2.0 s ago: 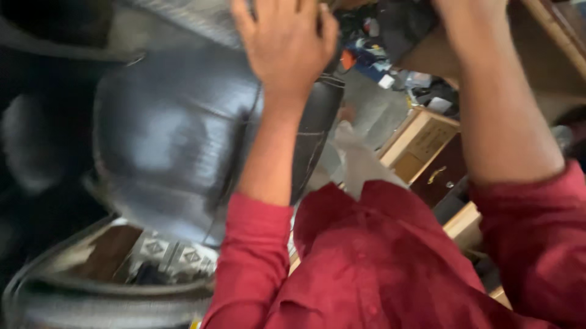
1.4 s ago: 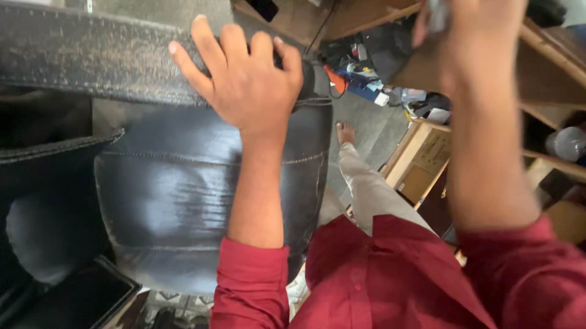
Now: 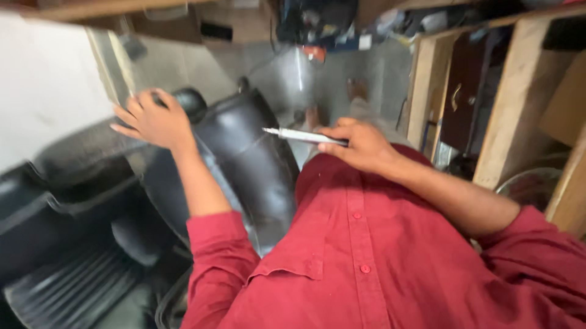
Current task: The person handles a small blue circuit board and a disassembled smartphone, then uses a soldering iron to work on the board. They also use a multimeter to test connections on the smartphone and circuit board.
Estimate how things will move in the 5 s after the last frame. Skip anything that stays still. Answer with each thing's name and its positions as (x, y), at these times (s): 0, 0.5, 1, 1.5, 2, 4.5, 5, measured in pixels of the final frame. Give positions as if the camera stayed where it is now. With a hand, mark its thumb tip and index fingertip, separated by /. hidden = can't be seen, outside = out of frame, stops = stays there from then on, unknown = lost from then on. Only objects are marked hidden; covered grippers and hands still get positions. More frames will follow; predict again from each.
black leather office chair: (220, 178) (205, 172) stops
grey pen-style soldering iron: (309, 137) (422, 81) (400, 128) (367, 119) (364, 104) (381, 121) (363, 76)
left hand: (160, 77)/(149, 75) (450, 97)/(449, 77) (425, 137)/(427, 109) (387, 132)/(388, 109) (371, 118)/(376, 99) (382, 123)/(399, 111) (371, 86)/(366, 69)
right hand: (324, 149)/(319, 134) (437, 97)/(421, 90) (421, 143)/(409, 125) (384, 141)/(380, 119) (369, 126)/(373, 99) outside outside

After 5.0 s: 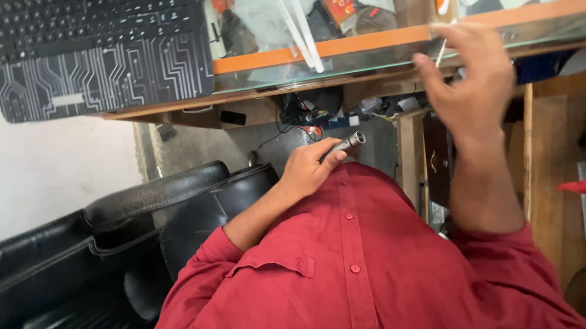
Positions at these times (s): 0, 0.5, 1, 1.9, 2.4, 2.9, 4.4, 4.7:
grey pen-style soldering iron: (339, 148) (313, 148) (253, 127) (238, 172) (303, 272) outside outside outside
blue-handled wire cutters: hidden hidden (258, 134) (245, 179) (257, 222) outside outside outside
bunch of metal tweezers: (300, 32) (300, 32) (307, 28) (288, 68) (263, 158) outside outside outside
left hand: (343, 154)/(342, 143) (336, 149)/(333, 127) (279, 124)/(276, 121) (257, 165)/(253, 165) (252, 215)/(264, 212) outside outside outside
right hand: (432, 62)/(447, 37) outside outside (263, 47)/(267, 55) (266, 166)/(280, 167) outside outside outside

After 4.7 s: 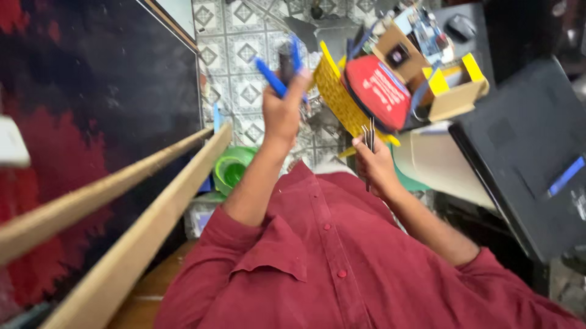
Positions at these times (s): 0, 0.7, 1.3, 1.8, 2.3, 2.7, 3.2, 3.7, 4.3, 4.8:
grey pen-style soldering iron: (287, 73) outside outside outside outside outside outside outside outside outside
blue-handled wire cutters: (284, 78) outside outside outside outside outside outside outside outside outside
bunch of metal tweezers: (369, 148) outside outside outside outside outside outside outside outside outside
left hand: (305, 69)/(305, 71) outside outside outside outside outside outside outside outside outside
right hand: (355, 141)/(358, 145) outside outside outside outside outside outside outside outside outside

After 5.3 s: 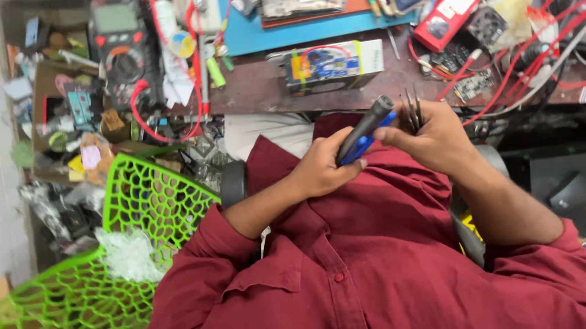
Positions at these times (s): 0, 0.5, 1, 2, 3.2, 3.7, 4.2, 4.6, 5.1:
grey pen-style soldering iron: (359, 135) (365, 153) (397, 123) (382, 138) (429, 91) (452, 63) (449, 45) (450, 41) (439, 48)
blue-handled wire cutters: (363, 144) (364, 168) (404, 130) (388, 58) stops
bunch of metal tweezers: (414, 114) (386, 53) (403, 55) stops
red cable with white plug: hidden hidden hidden (498, 139) (468, 63) (467, 64) (463, 57) (461, 53) (458, 46)
left hand: (366, 163)/(365, 145) (359, 169)/(366, 149) (402, 150)/(398, 122) (390, 148)/(378, 145) (445, 96)/(429, 99) (465, 66)/(460, 51) (462, 48)/(452, 44) (462, 48)/(452, 45) (450, 59)/(441, 58)
right hand: (383, 130)/(384, 122) (378, 71)/(379, 50) (421, 126)/(431, 92) (496, 133)/(497, 142) (464, 54)/(465, 69) (459, 61)/(464, 63) (452, 48)/(447, 56) (457, 40)/(451, 46) (455, 43)/(460, 51)

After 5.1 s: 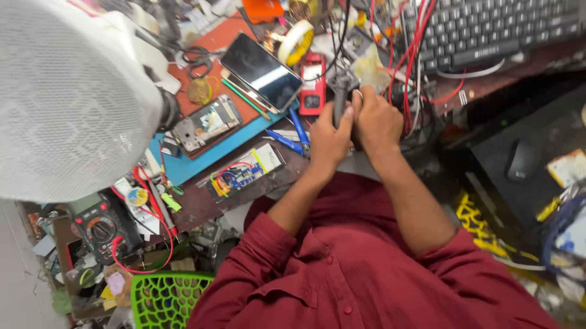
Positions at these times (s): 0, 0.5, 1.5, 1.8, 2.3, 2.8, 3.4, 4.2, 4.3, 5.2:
grey pen-style soldering iron: (340, 105) (352, 142) (359, 174) (349, 187) (343, 194) (309, 201) (295, 193) (290, 132) (288, 134) (285, 136)
red cable with white plug: (358, 93) (401, 130) (416, 167) (415, 178) (409, 185) (370, 171) (354, 147) hidden hidden hidden
left hand: (351, 111)/(348, 109) (362, 141)/(355, 130) (356, 167)/(369, 149) (356, 177)/(366, 162) (345, 187)/(360, 167) (315, 192)/(315, 170) (294, 208)/(232, 184) (271, 164)/(268, 145) stops
right hand: (354, 93)/(363, 94) (395, 131)/(401, 116) (419, 171)/(417, 162) (423, 179)/(417, 172) (413, 190)/(407, 178) (368, 176)/(362, 161) (310, 199)/(313, 165) (310, 146)/(312, 115) (310, 145)/(309, 117) (295, 158)/(293, 130)

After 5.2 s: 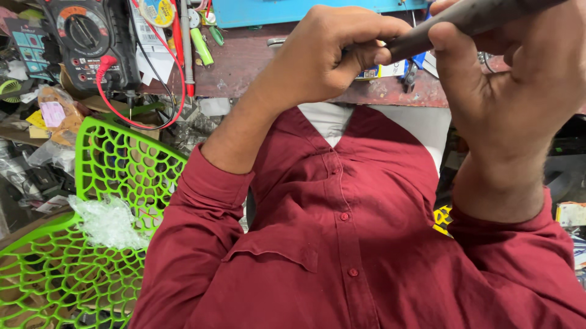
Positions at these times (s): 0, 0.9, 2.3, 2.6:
grey pen-style soldering iron: (449, 24) (435, 23) (483, 21) (517, 39)
left hand: (378, 50)/(404, 26) (371, 48)/(397, 25) (364, 54)/(403, 25) (371, 55)/(407, 36)
right hand: (452, 62)/(491, 18) (445, 57)/(472, 25) (511, 48)/(498, 16) outside/(547, 46)

